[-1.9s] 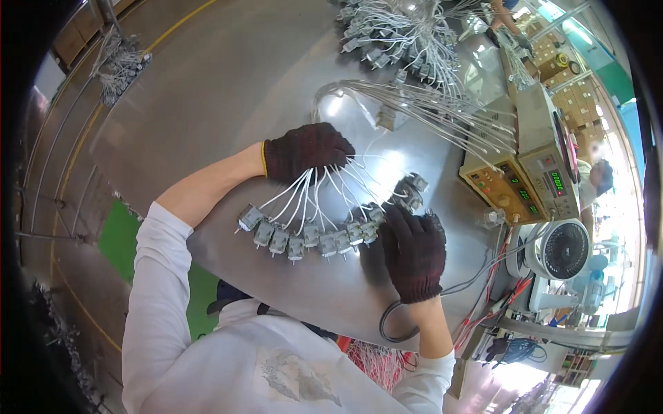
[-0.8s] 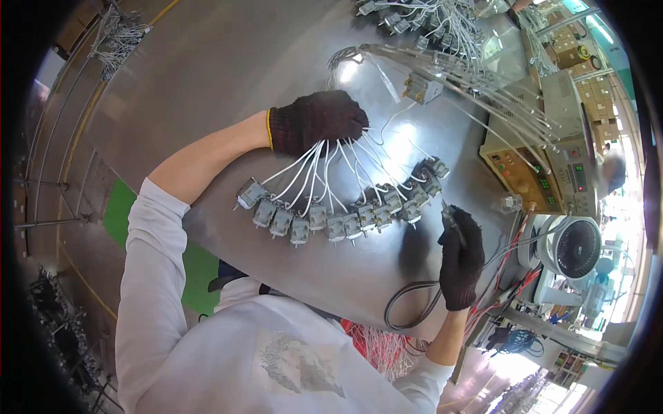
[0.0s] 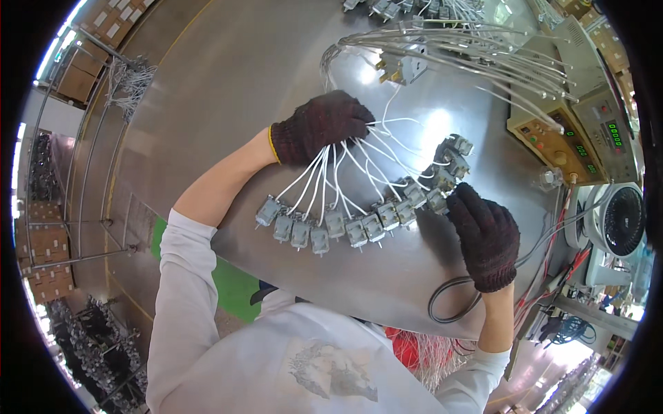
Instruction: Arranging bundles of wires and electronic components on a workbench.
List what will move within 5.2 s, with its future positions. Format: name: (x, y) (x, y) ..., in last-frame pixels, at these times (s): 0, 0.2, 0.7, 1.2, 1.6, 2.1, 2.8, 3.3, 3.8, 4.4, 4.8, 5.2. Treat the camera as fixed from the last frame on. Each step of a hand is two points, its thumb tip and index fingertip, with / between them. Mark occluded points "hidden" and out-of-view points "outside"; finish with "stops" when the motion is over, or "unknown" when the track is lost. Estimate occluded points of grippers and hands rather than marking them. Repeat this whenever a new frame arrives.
bundle of grey thermostats with white wires: (360, 174) (360, 173) (363, 171) (359, 169) (361, 165) (364, 165) (367, 163) (365, 160) (368, 160) (369, 157) (369, 150) (371, 148)
black test probe with grey cable: (461, 207) (459, 203) (454, 214) (440, 212) (447, 210) (437, 212) (430, 211) (430, 215) (418, 219) (410, 226) (426, 216) (406, 216)
single grey thermostat with white wire: (404, 65) (400, 64) (408, 59) (403, 58) (403, 54) (400, 47) (386, 32) stops
left hand: (348, 144)/(362, 134) (347, 143)/(363, 132) (362, 130)/(368, 122) (359, 135)/(369, 125) (359, 131)/(368, 121) (356, 132)/(368, 119) (357, 125)/(366, 117) (355, 126)/(365, 115) (357, 129)/(364, 114) (356, 120)/(364, 110) stops
right hand: (461, 220)/(455, 199) (460, 220)/(455, 199) (452, 220)/(453, 205) (439, 214)/(439, 197) (441, 215)/(441, 199) (432, 223)/(434, 203) (429, 214)/(427, 198) (429, 223)/(427, 203) (419, 231)/(413, 213) (415, 235)/(411, 217) (421, 226)/(415, 209) (409, 228)/(400, 211)

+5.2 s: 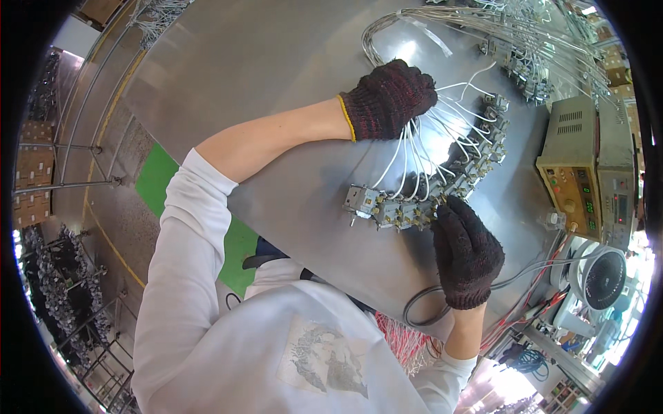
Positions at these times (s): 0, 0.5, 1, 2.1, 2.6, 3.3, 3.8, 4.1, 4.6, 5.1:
bundle of grey thermostats with white wires: (435, 143) (434, 141) (434, 142) (466, 174) (466, 174) (466, 174) (452, 150) (459, 148) stops
black test probe with grey cable: (446, 217) (445, 213) (451, 209) (450, 209) (481, 233) (455, 224) (459, 224) (477, 235) (462, 224) (453, 233)
single grey thermostat with white wire: hidden hidden hidden (446, 179) (481, 153) (478, 90) (474, 100) stops
left hand: (413, 113)/(421, 99) (413, 114)/(419, 99) (410, 109)/(418, 96) (414, 165)/(423, 165) (458, 160)/(450, 129) (460, 89)/(447, 78) (377, 219)/(461, 190) (398, 222)/(468, 186) (408, 221)/(467, 182) (413, 223)/(468, 178)
right hand: (443, 229)/(445, 211) (451, 232)/(445, 210) (447, 219)/(452, 200) (442, 226)/(448, 203) (480, 237)/(484, 221) (450, 240)/(453, 223) (454, 239)/(458, 222) (471, 236)/(478, 220) (459, 238)/(462, 220) (447, 248)/(450, 230)

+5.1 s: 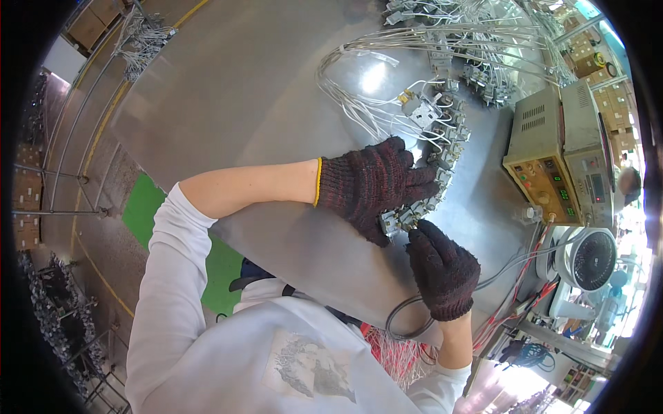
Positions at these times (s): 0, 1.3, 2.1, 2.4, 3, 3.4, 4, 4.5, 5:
bundle of grey thermostats with white wires: (414, 157) (406, 146) (401, 145) stops
black test probe with grey cable: (421, 238) (455, 245) (461, 220) stops
single grey thermostat with white wire: (421, 112) (421, 112) (409, 112) (405, 112) (404, 113) (409, 115) stops
left hand: (383, 234)/(431, 186) (392, 230)/(434, 180) (374, 147)/(369, 110) (362, 144)/(364, 109) (362, 143)/(366, 104) (364, 148)/(366, 108) (368, 146)/(376, 104) (367, 146)/(374, 103) (374, 148)/(368, 108)
right hand: (418, 252)/(417, 235) (450, 254)/(451, 240) (466, 213)/(464, 207) stops

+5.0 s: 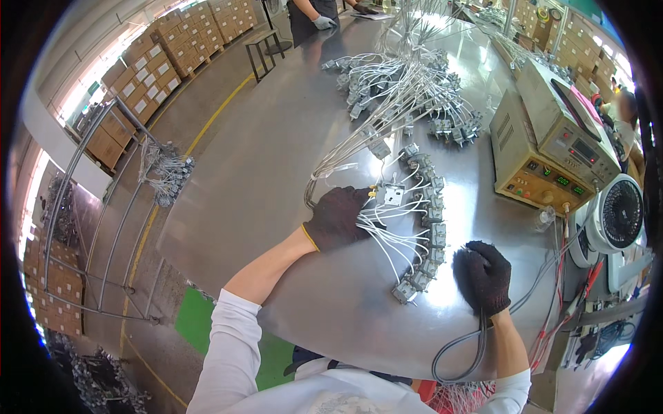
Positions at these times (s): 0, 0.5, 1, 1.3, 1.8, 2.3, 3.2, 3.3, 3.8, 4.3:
left hand: (376, 231)/(361, 200) (372, 232)/(362, 197) (377, 232)/(360, 201) (371, 235)/(360, 198) (371, 232)/(363, 195) (372, 235)/(362, 198) (373, 236)/(365, 201) (372, 239)/(365, 205) (370, 239)/(368, 208) (375, 236)/(373, 212)

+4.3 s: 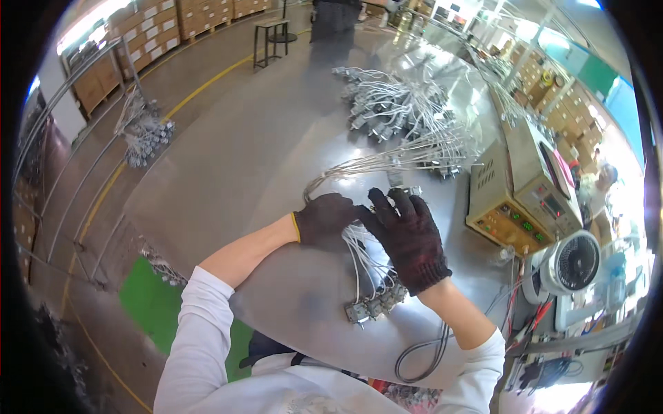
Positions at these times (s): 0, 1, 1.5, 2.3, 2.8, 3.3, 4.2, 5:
bundle of grey thermostats with white wires: (365, 243) (386, 242) (381, 234) (373, 227) (340, 188) (341, 176) (340, 214) (370, 242)
single grey thermostat with white wire: (381, 212) (419, 224) (432, 275) (455, 384) outside hidden hidden hidden
single grey thermostat with white wire: (396, 178) (396, 178) (396, 178) (396, 178) hidden hidden hidden (366, 171)
left hand: (354, 241)/(356, 219) (349, 226)/(346, 215) (347, 221)/(343, 215) (331, 218)/(336, 206) (314, 183)/(311, 174) (310, 173)/(313, 161) (317, 198)/(322, 187) (341, 221)/(340, 213)
right hand: (388, 233)/(366, 209) (425, 233)/(413, 213) (436, 287)/(426, 276) (443, 383)/(435, 381) outside/(439, 413) outside (519, 374)/(523, 367) (400, 172)/(380, 161)

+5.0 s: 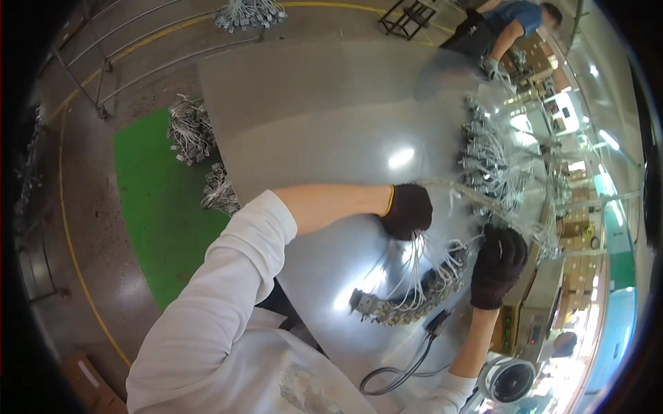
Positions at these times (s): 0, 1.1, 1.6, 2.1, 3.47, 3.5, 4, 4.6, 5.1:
bundle of grey thermostats with white wires: (417, 264) (405, 254) (395, 265) (396, 257) (405, 194) (403, 191) (401, 191) (407, 218) (423, 241)
single grey thermostat with white wire: (491, 234) (449, 307) (426, 331) (399, 397) outside outside hidden hidden hidden
left hand: (408, 231)/(410, 224) (393, 222)/(403, 217) (390, 231)/(402, 229) (386, 224)/(400, 221) (400, 167)/(406, 157) (399, 164)/(407, 153) (397, 156)/(406, 142) (405, 176)/(406, 165) (405, 199)/(407, 190)
right hand: (491, 241)/(490, 226) (450, 313)/(452, 310) (428, 340)/(432, 336) (403, 394)/(394, 395) outside outside outside outside/(418, 413) (450, 352)/(463, 341)

